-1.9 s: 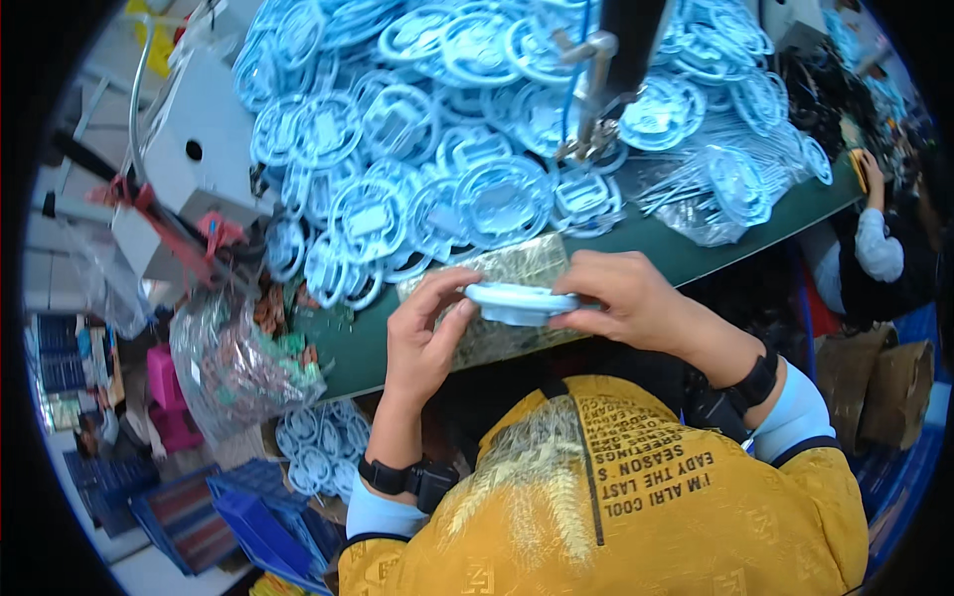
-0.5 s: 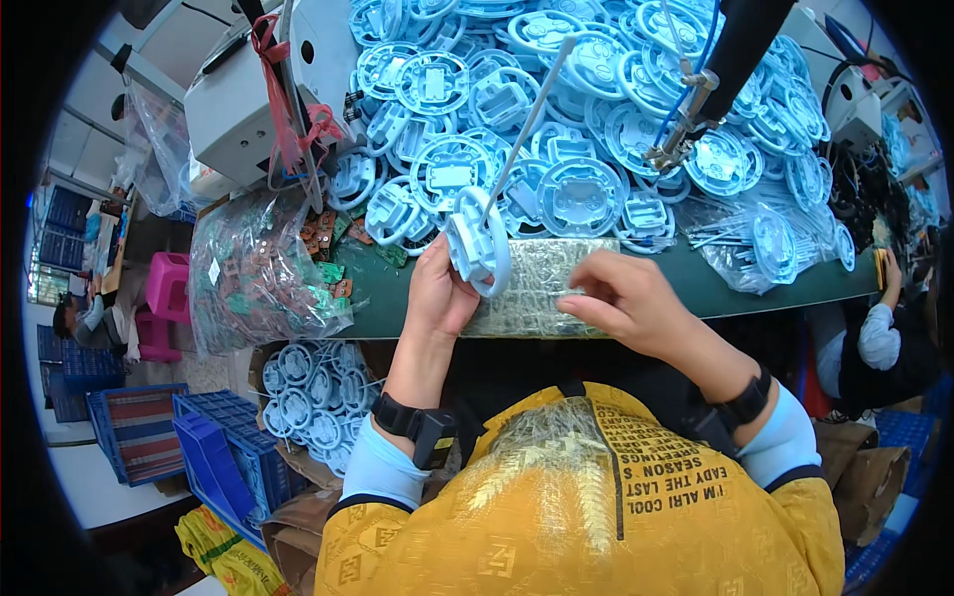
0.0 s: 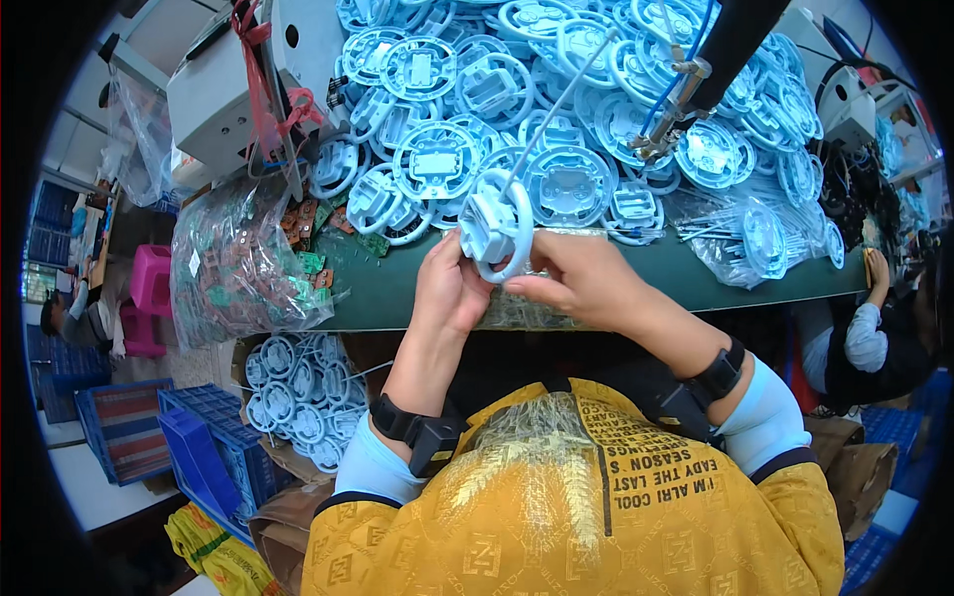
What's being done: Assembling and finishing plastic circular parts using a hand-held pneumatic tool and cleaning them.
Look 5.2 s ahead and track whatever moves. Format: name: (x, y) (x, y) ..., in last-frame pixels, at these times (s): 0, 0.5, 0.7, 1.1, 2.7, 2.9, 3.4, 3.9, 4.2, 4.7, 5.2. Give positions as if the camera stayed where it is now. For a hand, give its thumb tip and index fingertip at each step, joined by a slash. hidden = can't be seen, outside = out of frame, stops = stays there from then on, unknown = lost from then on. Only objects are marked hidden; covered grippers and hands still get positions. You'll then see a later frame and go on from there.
light blue circular plastic part with rod: (496, 226) (476, 269) (497, 296) (509, 299) hidden hidden hidden hidden hidden hidden hidden
white tissue: hidden hidden hidden hidden (173, 148) (174, 132) (177, 147) (190, 205) (386, 501) hidden hidden
left hand: (458, 221)/(480, 212) (423, 245)/(441, 227) (454, 268)/(466, 247) (468, 278)/(479, 257) (227, 243)/(231, 240) (188, 148)/(181, 146) unknown
right hand: (510, 284)/(539, 266) (577, 267)/(575, 276) (545, 302)/(553, 312) (525, 314)/(552, 309) (512, 303)/(515, 313) (515, 312)/(515, 320) (489, 286)/(494, 287) outside/(844, 532) unknown

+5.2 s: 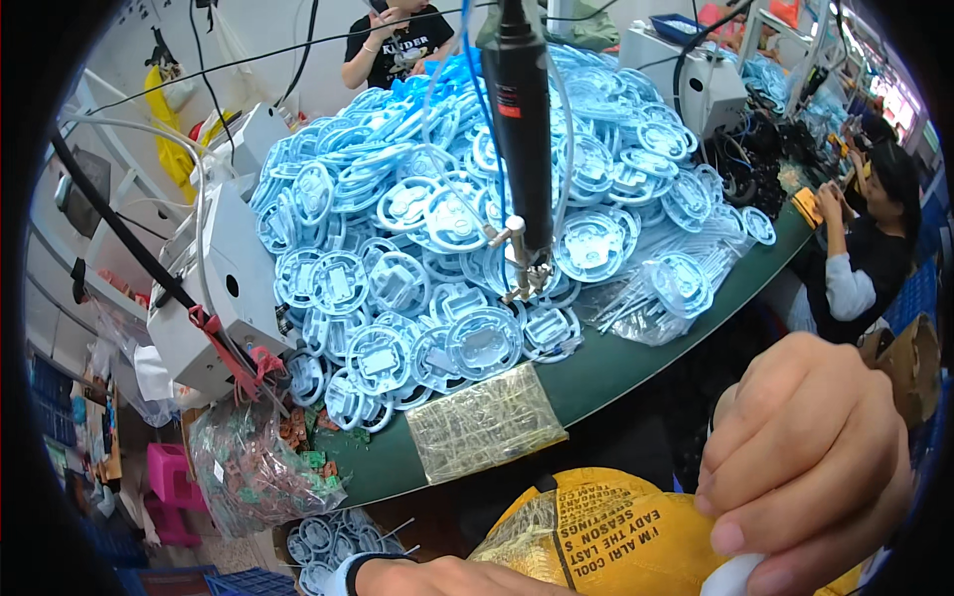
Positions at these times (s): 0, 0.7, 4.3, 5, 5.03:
white tissue: (730, 578) hidden (374, 518) (458, 508) (458, 512)
left hand: outside outside (371, 489)/(373, 484) (467, 491)/(475, 485) (468, 494)/(476, 488)
right hand: (770, 584)/(757, 561) (753, 578)/(734, 558) (625, 389)/(620, 367) (559, 403)/(565, 402) (564, 397)/(571, 397)

